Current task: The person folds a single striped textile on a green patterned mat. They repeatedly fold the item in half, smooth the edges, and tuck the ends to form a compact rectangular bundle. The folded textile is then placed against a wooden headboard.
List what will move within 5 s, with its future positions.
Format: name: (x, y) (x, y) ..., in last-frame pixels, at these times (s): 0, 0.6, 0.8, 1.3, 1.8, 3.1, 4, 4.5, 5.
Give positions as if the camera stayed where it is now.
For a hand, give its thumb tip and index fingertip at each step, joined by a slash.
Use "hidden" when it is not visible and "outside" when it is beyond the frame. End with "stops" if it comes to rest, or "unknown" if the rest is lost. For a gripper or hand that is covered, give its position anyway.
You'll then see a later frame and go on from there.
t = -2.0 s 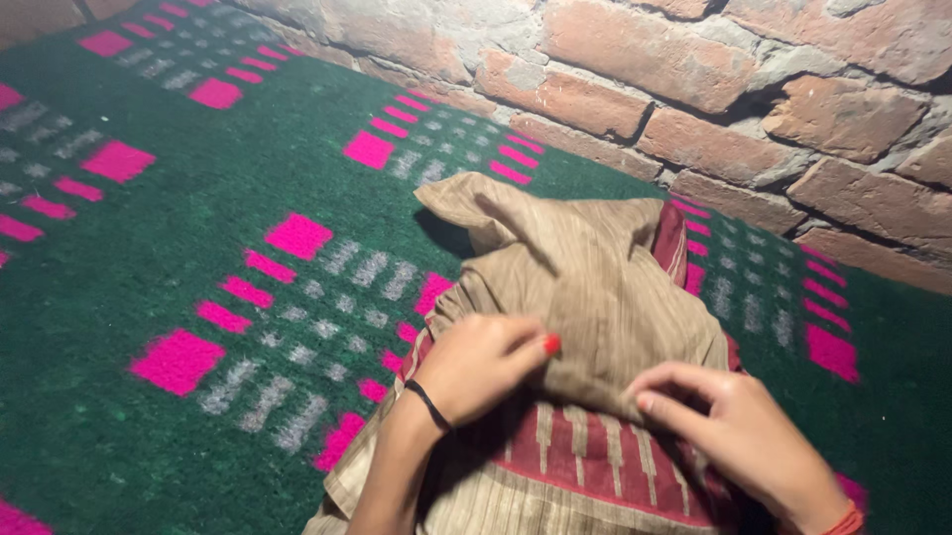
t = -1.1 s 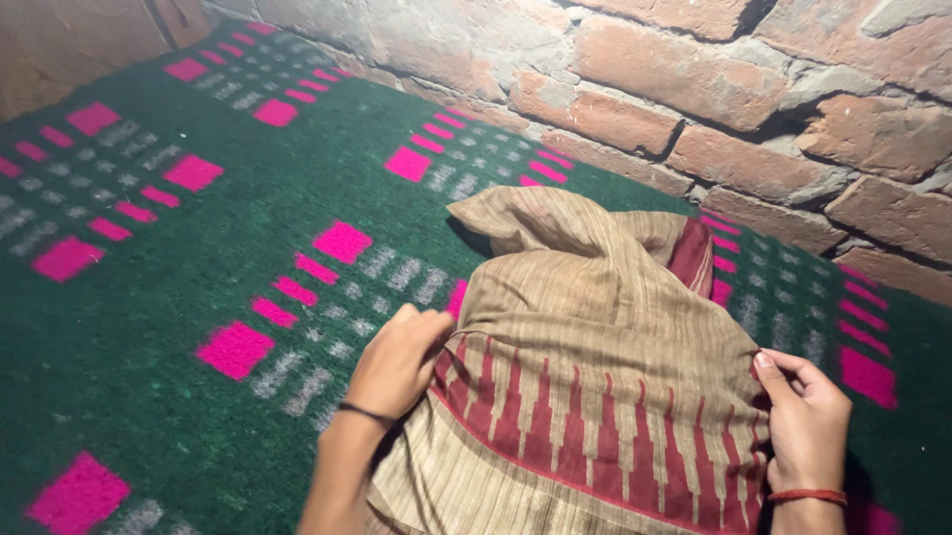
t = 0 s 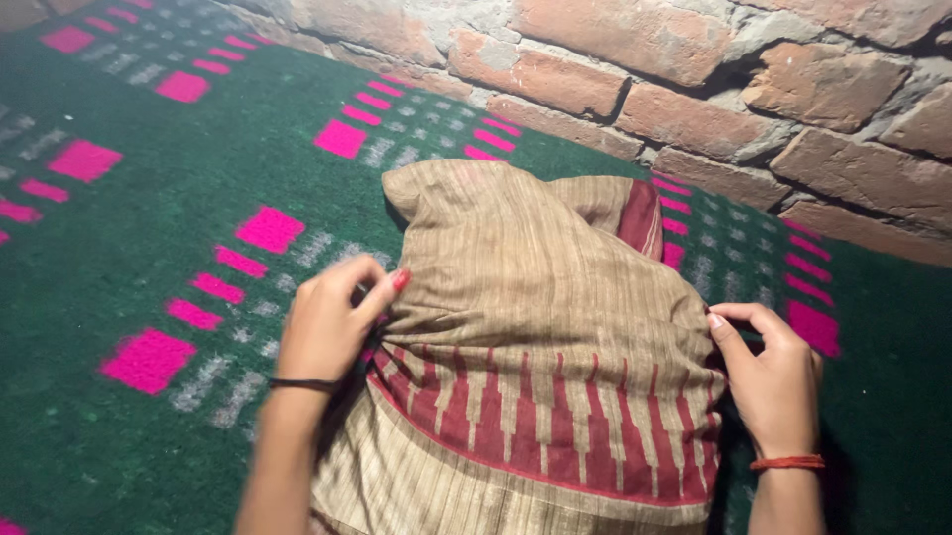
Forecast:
left hand: (407, 283)/(387, 295) (628, 323)/(611, 305) (615, 335)/(595, 329) (613, 382)/(596, 366) (518, 286)/(509, 269) (410, 255)/(408, 255) (387, 319)/(388, 312) (404, 264)/(390, 246) (406, 281)/(411, 287)
right hand: (716, 320)/(720, 311) (708, 330)/(708, 320) (708, 355)/(704, 343) (681, 418)/(682, 410) (624, 320)/(626, 314) (695, 312)/(682, 303) (711, 350)/(708, 333) (702, 315)/(707, 296) (699, 349)/(698, 340)

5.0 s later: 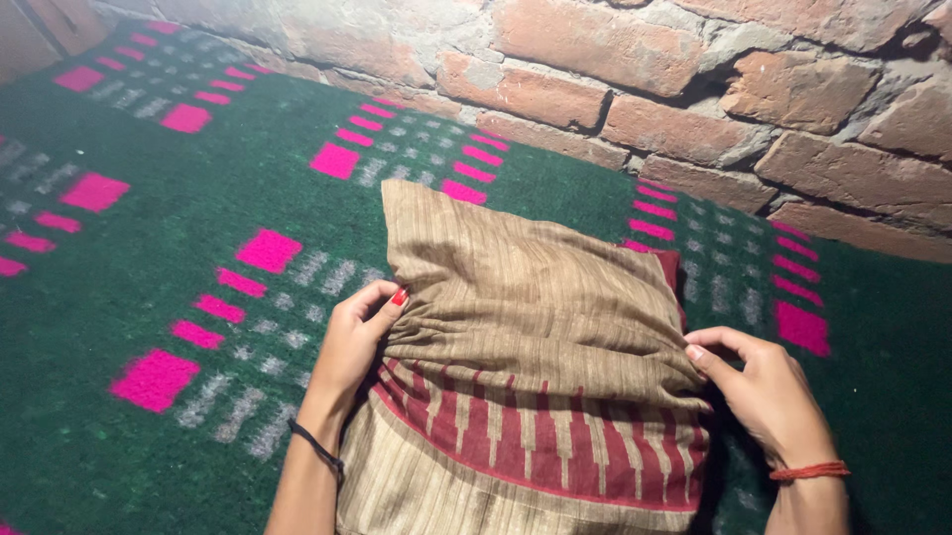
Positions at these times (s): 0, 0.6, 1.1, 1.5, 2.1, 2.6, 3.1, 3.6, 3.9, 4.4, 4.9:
beige striped pillow cover with maroon band: (541, 389) (533, 404) (532, 392) (530, 407) (536, 415) (542, 421) (534, 416) (544, 409) (537, 394) (522, 417) (547, 403)
left hand: (402, 300)/(408, 305) (401, 312)/(414, 328) (460, 313)/(455, 300) (423, 293)/(429, 302) (392, 304)/(404, 287) (397, 335)/(408, 330) (529, 315)/(515, 293) (700, 315)/(661, 300) (694, 314)/(656, 308) (502, 241)/(487, 237) (417, 279)/(423, 276)
right hand: (695, 358)/(694, 348) (686, 355)/(678, 367) (571, 346)/(562, 335) (620, 347)/(607, 333) (717, 341)/(695, 328) (721, 335)/(701, 325) (692, 336)/(682, 314) (689, 347)/(674, 331) (701, 359)/(694, 345) (689, 414)/(660, 392) (713, 348)/(709, 311)

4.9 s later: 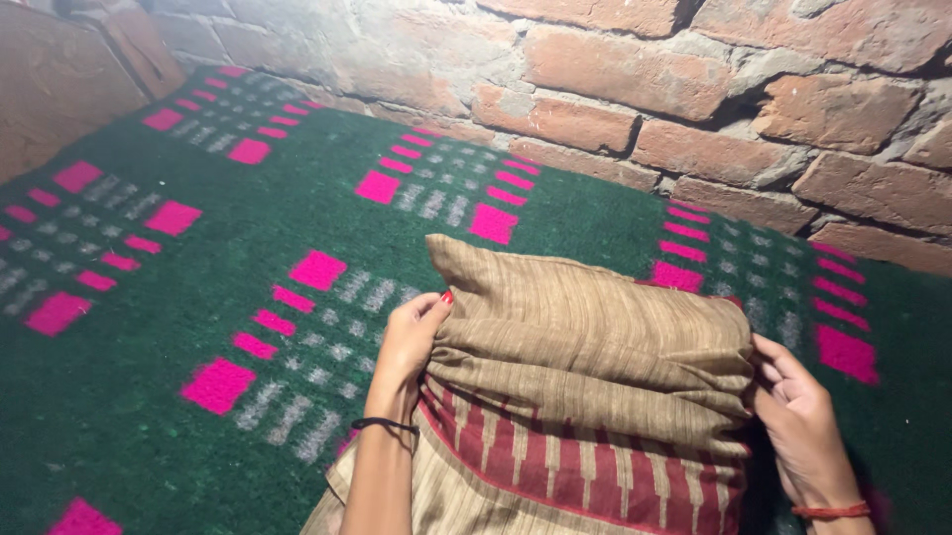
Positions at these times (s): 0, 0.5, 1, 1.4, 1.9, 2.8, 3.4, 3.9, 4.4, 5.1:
beige striped pillow cover with maroon band: (573, 428) (566, 429) (578, 444) (568, 443) (580, 442) (593, 451) (568, 441) (567, 457) (581, 440) (568, 461)
left hand: (448, 301)/(454, 298) (446, 296)/(451, 272) (499, 306)/(514, 290) (482, 315)/(496, 299) (510, 324)/(516, 297) (555, 262)/(574, 279) (424, 302)/(422, 295) (447, 347)/(452, 356) (458, 348)/(440, 302) (434, 408)/(413, 352)
right hand: (746, 379)/(741, 341) (739, 429)/(719, 421) (773, 358)/(780, 309) (633, 394)/(628, 370) (647, 398)/(650, 387) (658, 389)/(667, 364) (664, 387)/(669, 364) (639, 449)/(635, 435) (721, 353)/(751, 320) (729, 462)/(761, 406)

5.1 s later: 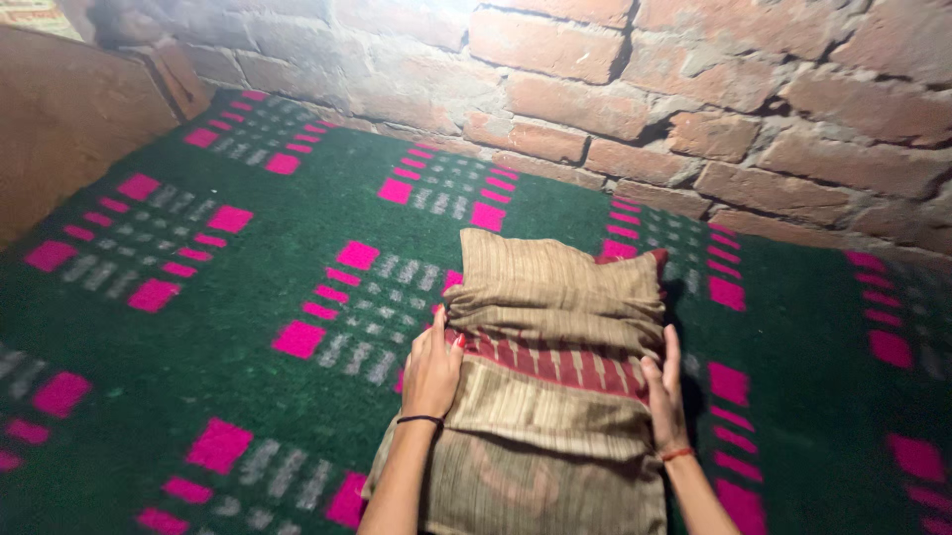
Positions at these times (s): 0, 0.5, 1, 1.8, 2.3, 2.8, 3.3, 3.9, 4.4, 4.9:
beige striped pillow cover with maroon band: (547, 372) (545, 389) (541, 394) (538, 399) (525, 397) (517, 397) (527, 386) stops
left hand: (456, 345)/(437, 309) (430, 424)/(416, 373) (430, 415)/(421, 394) (394, 443)/(403, 425) (380, 417)/(395, 411) (504, 445)/(515, 441) (569, 436)/(569, 430) outside/(487, 533) (623, 510)/(644, 463) (592, 464)/(588, 461)
right hand: (646, 359)/(666, 327) (622, 460)/(639, 412) (634, 448)/(641, 405) (649, 451)/(650, 440) (658, 441)/(645, 422) (612, 456)/(588, 437) (627, 435)/(609, 415) (641, 427)/(642, 414) (645, 424)/(642, 422) (623, 494)/(621, 492)

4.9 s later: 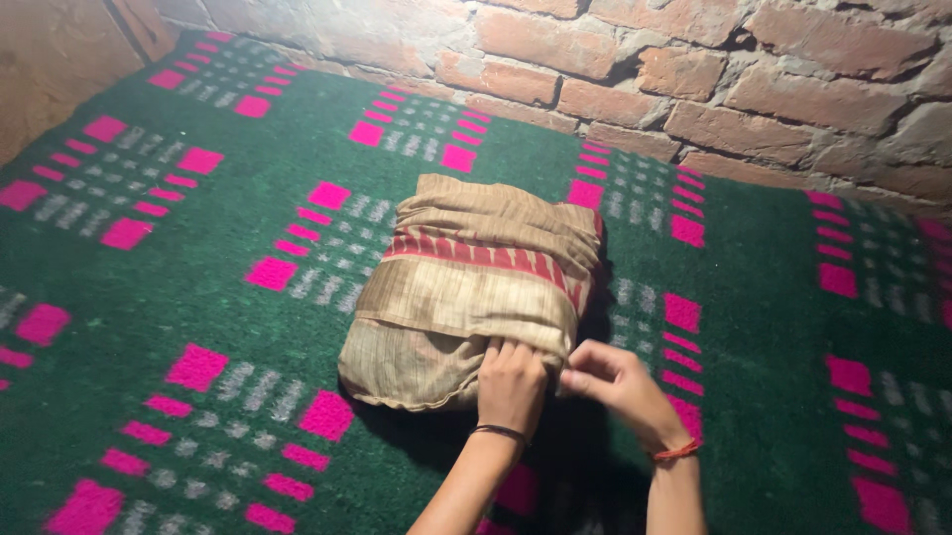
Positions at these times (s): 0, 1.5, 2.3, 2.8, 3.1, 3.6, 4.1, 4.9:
left hand: (542, 362)/(539, 360) (347, 302)/(350, 296) (355, 334)/(361, 326) (350, 334)/(356, 322) (345, 340)/(344, 340) (352, 310)/(346, 310) (399, 359)/(399, 386) (411, 297)/(396, 267)
right hand: (565, 379)/(564, 379) (438, 398)/(440, 397) (385, 461)/(377, 478) (427, 383)/(400, 388) (435, 368)/(419, 402) (468, 343)/(440, 337) (465, 347)/(452, 334) (551, 314)/(557, 296)

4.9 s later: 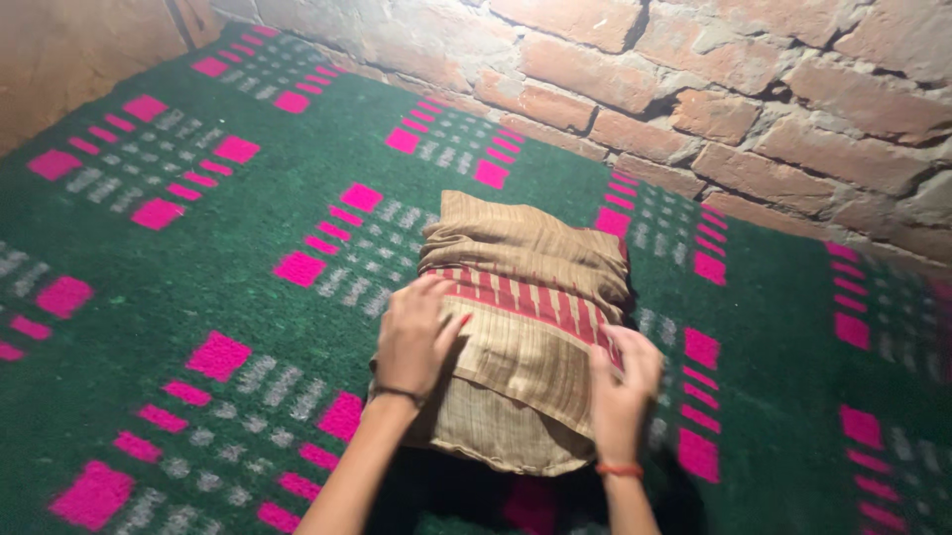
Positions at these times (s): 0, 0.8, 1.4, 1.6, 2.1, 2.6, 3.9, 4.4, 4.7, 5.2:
beige striped pillow cover with maroon band: (518, 327) (515, 327) (518, 335) (516, 339) (515, 340) (502, 344) (506, 350) stops
left hand: (459, 320)/(447, 289) (461, 320)/(458, 308) (427, 293)/(423, 284) (422, 284)/(418, 284) (400, 313)/(408, 303) (402, 326)/(396, 317) (411, 295)/(404, 292) (395, 345)/(400, 337) (398, 342)/(395, 336) (505, 321)/(509, 313)
right hand: (598, 352)/(606, 334) (568, 339)/(571, 335) (614, 334)/(626, 308) (607, 343)/(610, 333) (617, 361)/(614, 368) (597, 336)/(608, 314) (601, 342)/(605, 333) (604, 351)/(613, 330) (603, 350)/(605, 326) (606, 344)/(605, 344)

